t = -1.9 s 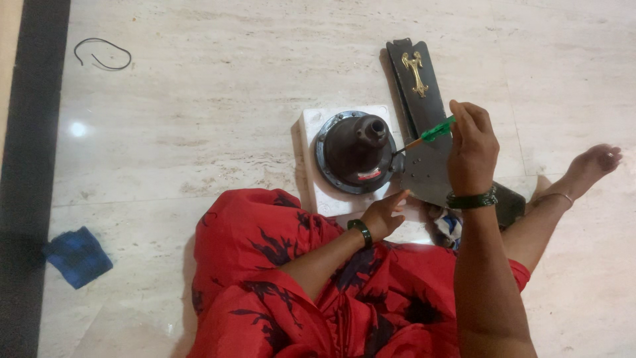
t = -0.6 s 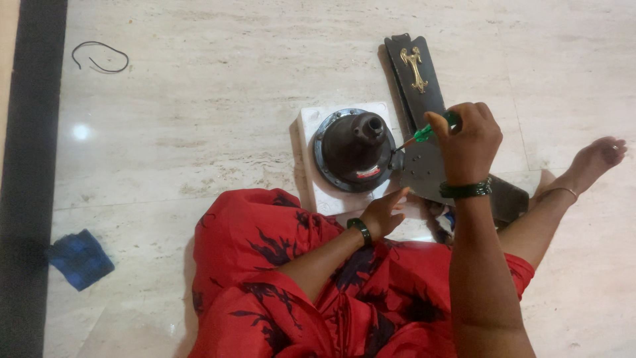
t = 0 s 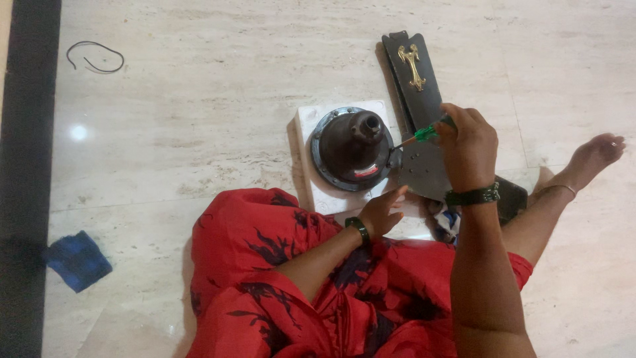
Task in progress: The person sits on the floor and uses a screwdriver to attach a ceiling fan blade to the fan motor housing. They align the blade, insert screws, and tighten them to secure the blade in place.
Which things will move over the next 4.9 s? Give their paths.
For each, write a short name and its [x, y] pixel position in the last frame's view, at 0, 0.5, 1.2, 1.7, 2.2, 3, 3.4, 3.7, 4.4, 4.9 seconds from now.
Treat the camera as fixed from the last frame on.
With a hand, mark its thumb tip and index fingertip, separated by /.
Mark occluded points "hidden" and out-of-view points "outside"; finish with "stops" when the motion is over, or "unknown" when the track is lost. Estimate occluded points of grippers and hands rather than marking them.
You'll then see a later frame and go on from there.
green-handled screwdriver: [423, 134] [424, 132] [426, 133] [431, 136] [429, 133] [436, 127] stops
right hand: [440, 122]/[442, 105] [433, 111]/[454, 115] [448, 117]/[443, 103] [442, 114]/[452, 106] [445, 121]/[456, 111] [446, 107]/[457, 107] [448, 119]/[458, 96] [444, 111]/[461, 110] [446, 112]/[460, 104] [444, 117]/[457, 104]

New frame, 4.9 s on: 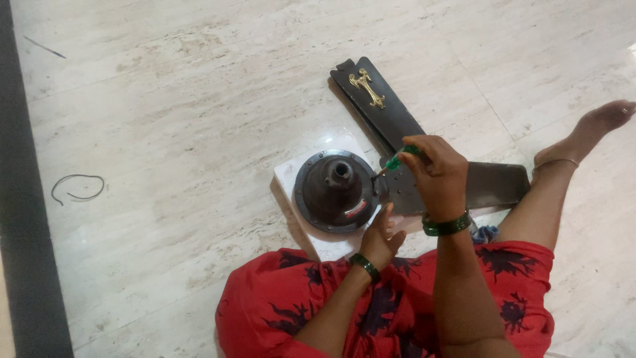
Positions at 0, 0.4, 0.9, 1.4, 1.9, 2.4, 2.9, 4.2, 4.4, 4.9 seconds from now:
green-handled screwdriver: [394, 163] [396, 163] [399, 165] [394, 168] [399, 166] [397, 169] [397, 163] [397, 167] [392, 161] [405, 149]
left hand: [404, 233]/[388, 203] [404, 232]/[388, 203] [406, 231]/[388, 202] [406, 232]/[390, 201] [406, 232]/[389, 201] [407, 231]/[391, 201] [407, 232]/[390, 201] [396, 230]/[386, 205] [393, 236]/[385, 207] [375, 243]/[378, 220]
right hand: [400, 153]/[407, 137] [403, 149]/[409, 134] [409, 151]/[414, 138] [405, 161]/[414, 147] [410, 146]/[425, 146] [410, 165]/[409, 146] [406, 147]/[415, 134] [403, 144]/[420, 147] [395, 137]/[413, 138] [408, 132]/[422, 134]

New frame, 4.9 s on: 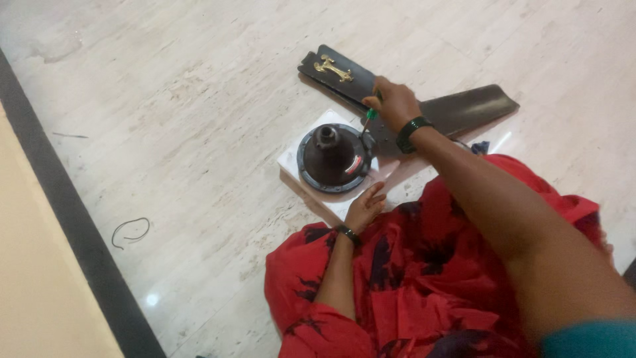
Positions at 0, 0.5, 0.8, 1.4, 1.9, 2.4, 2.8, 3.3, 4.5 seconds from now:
green-handled screwdriver: [371, 115] [369, 118] [369, 119] [367, 122] [370, 123] [360, 123] [363, 120] [368, 115] [372, 119]
clear plastic box: hidden outside outside [566, 249] [611, 216] outside hidden hidden hidden
left hand: [384, 205]/[380, 185] [368, 149]/[343, 119] [369, 124]/[358, 104] [378, 121]/[376, 116] [384, 119]/[379, 117] [372, 120]/[368, 119] [354, 132]/[355, 135] [318, 201]/[293, 187] [337, 205]/[295, 180]
right hand: [367, 101]/[379, 97] [370, 112]/[377, 112] [358, 124]/[361, 122] [576, 227]/[607, 229] [574, 227]/[577, 234] [479, 122]/[480, 111] [354, 117]/[347, 109] [360, 116]/[357, 95] [366, 112]/[366, 100]

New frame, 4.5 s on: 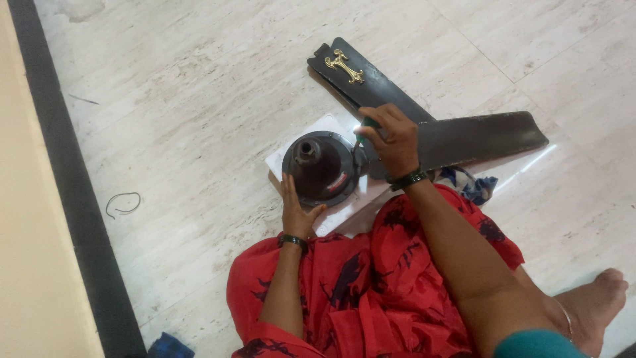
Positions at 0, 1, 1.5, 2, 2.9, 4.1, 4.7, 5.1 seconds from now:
green-handled screwdriver: [363, 133] [373, 144] [369, 144] [362, 146] [365, 145] [363, 145] stops
right hand: [356, 124]/[361, 109] [370, 131]/[380, 113] [372, 131]/[368, 118] [367, 139]/[357, 125] [374, 131]/[360, 123] [373, 131]/[358, 125] [370, 133]/[357, 123] [366, 130]/[357, 112]

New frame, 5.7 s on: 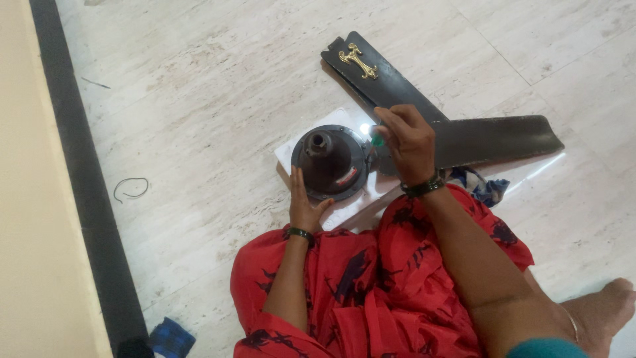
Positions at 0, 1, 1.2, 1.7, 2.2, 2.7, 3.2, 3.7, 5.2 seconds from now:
right hand: [375, 124]/[378, 107] [386, 125]/[375, 104] [382, 127]/[382, 109] [378, 131]/[379, 115] [381, 126]/[389, 118] [374, 135]/[379, 121] [385, 130]/[376, 112] [386, 133]/[375, 117] [382, 137]/[373, 121]

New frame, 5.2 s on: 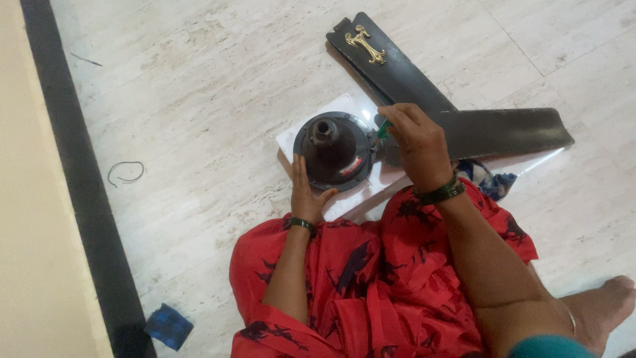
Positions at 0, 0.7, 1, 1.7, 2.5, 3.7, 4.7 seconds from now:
right hand: [391, 125]/[381, 107] [376, 131]/[383, 111] [375, 122]/[375, 101] [386, 130]/[374, 110] [383, 114]/[369, 92] [379, 124]/[400, 113] [375, 128]/[395, 111]

